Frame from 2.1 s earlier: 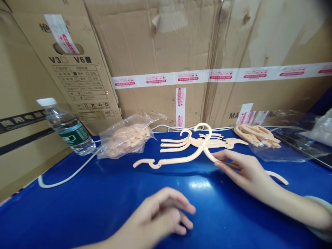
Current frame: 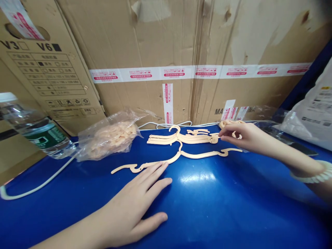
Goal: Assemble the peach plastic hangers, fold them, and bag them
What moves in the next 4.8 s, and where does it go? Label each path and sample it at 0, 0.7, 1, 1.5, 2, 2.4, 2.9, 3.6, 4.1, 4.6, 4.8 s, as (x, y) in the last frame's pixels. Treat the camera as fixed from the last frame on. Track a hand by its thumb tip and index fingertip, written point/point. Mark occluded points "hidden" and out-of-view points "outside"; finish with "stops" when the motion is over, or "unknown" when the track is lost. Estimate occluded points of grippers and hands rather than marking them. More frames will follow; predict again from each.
peach hanger end piece: (192, 132) (192, 132) (192, 132) (192, 132) (192, 132) (192, 132) (192, 132) (192, 132) (192, 132) (191, 128) (189, 121)
left hand: (163, 214)/(172, 183) (164, 213)/(175, 181) (162, 213)/(175, 184) (161, 211)/(175, 185) (161, 212)/(175, 185) (161, 211)/(175, 184) (160, 211)/(174, 187) (155, 192)/(163, 194) (159, 194)/(169, 194) (159, 196)/(170, 199) (159, 192)/(169, 192)
right hand: (219, 140)/(219, 142) (222, 152)/(222, 153) (223, 147)/(224, 149) (239, 189)/(242, 193) (239, 192)/(240, 191) (240, 195)/(240, 191) (240, 194)/(240, 191) (239, 196)/(239, 191) (201, 130)/(198, 131) (193, 127)/(191, 129) (193, 122)/(191, 123)

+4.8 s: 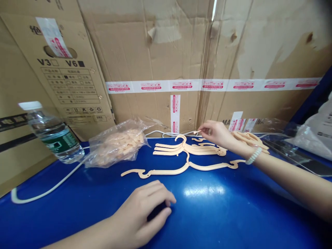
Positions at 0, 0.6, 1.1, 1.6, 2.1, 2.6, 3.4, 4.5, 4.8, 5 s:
peach plastic hanger: (184, 149) (184, 149) (185, 149) (195, 135) (213, 164) (213, 170) (215, 174) (206, 157) (195, 164) (190, 172)
peach hanger end piece: (198, 132) (164, 189) (145, 179) (125, 168) (138, 173) (142, 173) (141, 176) (132, 181) (137, 186) (130, 188)
left hand: (167, 207)/(177, 208) (174, 190)/(173, 201) (161, 175)/(157, 184) (150, 167)/(147, 169) (153, 175)/(149, 180) (157, 178)/(151, 186) (157, 178)/(153, 187) (160, 184)/(154, 184) outside/(194, 230) outside/(183, 206)
right hand: (201, 132)/(199, 133) (170, 206)/(176, 197) (199, 155)/(199, 156) (208, 146)/(207, 144) (225, 170)/(219, 168) (226, 175)/(220, 172) (227, 178)/(220, 178) (222, 176)/(213, 170) (215, 178)/(203, 172) (211, 181)/(203, 181)

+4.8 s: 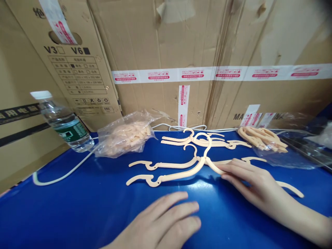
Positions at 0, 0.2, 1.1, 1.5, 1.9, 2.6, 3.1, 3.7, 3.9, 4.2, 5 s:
peach plastic hanger: (204, 159) (198, 168) (195, 165) (196, 164) stops
peach hanger end piece: (146, 179) (139, 180) (132, 166) hidden hidden hidden hidden hidden hidden hidden (143, 166)
left hand: outside/(205, 228) outside/(191, 201) (161, 177)/(167, 165) (161, 173)/(166, 170) (159, 170)/(165, 167) (158, 169)/(163, 165) (159, 171)/(165, 165) (157, 170)/(166, 168) (157, 171)/(165, 168) (157, 170)/(165, 167) (164, 187)/(175, 186)
right hand: (226, 175)/(213, 168) (222, 178)/(212, 177) (225, 169)/(218, 165) (228, 166)/(229, 171) (231, 167)/(226, 163) (231, 166)/(222, 163) (246, 157)/(234, 155) (241, 161)/(238, 165) (243, 162)/(239, 166) (244, 164)/(241, 167) (241, 162)/(243, 166)

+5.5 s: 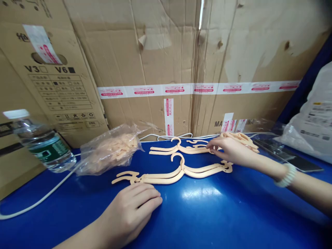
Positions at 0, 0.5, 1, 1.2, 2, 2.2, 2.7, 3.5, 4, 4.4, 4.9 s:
peach plastic hanger: (178, 148) (178, 148) (178, 148) (178, 148) (177, 148) (177, 149) (189, 134) (201, 165) (201, 170) (193, 175) (193, 153)
peach hanger end piece: (197, 142) (191, 140) (187, 134) (184, 130) (134, 179) (127, 176) (114, 175) (128, 177) (131, 180) (126, 178) (125, 176)
left hand: (151, 204)/(164, 203) (153, 206)/(165, 205) (153, 211)/(170, 214) (159, 215)/(172, 215) (143, 177)/(147, 185) (142, 175)/(142, 180) (139, 171)/(136, 170) (145, 180)/(143, 186) (149, 188)/(147, 193) (147, 185)/(138, 189) (148, 181)/(146, 181)
right hand: (211, 149)/(208, 151) (191, 142)/(192, 142) (191, 136)/(190, 136) (191, 133)/(191, 132) (191, 150)/(188, 150) (191, 152)/(191, 154) (201, 141)/(198, 142) (215, 168)/(207, 167) (216, 170)/(206, 172) (213, 180)/(200, 180) (211, 169)/(203, 162)

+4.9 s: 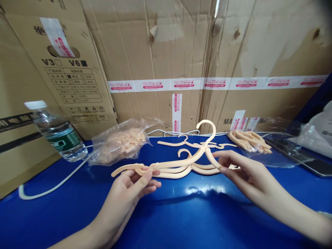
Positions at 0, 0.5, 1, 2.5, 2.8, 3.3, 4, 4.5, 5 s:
peach plastic hanger: (204, 148) (195, 177) (192, 173) stops
peach hanger end piece: (135, 168) (134, 191) (136, 180) stops
peach hanger end piece: (210, 143) (210, 143) (210, 143) (210, 143) (210, 143) (208, 142) (202, 140) (172, 188) (146, 167)
left hand: (158, 174)/(155, 174) (180, 238)/(190, 206) (177, 238)/(186, 195) (165, 214)/(182, 218) (166, 215)/(184, 219) (165, 215)/(182, 217) (177, 226)/(189, 217) (178, 194)/(171, 204) (158, 173)/(156, 180)
right hand: (222, 166)/(213, 158) (218, 185)/(214, 189) (214, 177)/(215, 184) (212, 139)/(208, 140) (218, 142)/(212, 142) (208, 141)/(203, 142) (207, 142)/(206, 142) (186, 164)/(177, 165) (200, 146)/(201, 148)

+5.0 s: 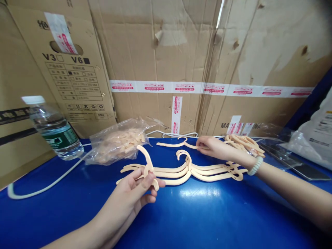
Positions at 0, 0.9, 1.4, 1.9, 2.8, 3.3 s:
peach plastic hanger: (185, 143) (224, 174) (221, 177) (213, 186) (193, 171) (193, 172)
peach hanger end piece: (149, 166) (140, 167) (146, 171) (137, 171) (135, 197) (139, 177)
left hand: (159, 173)/(156, 180) (154, 173)/(152, 177) (158, 180)/(156, 186) (159, 178)/(149, 181) outside/(205, 228) (171, 225)/(185, 196)
right hand: (198, 148)/(200, 150) (237, 180)/(223, 170) (239, 181)/(224, 178) (229, 190)/(216, 184) (217, 185)/(216, 189) (211, 183)/(203, 163)

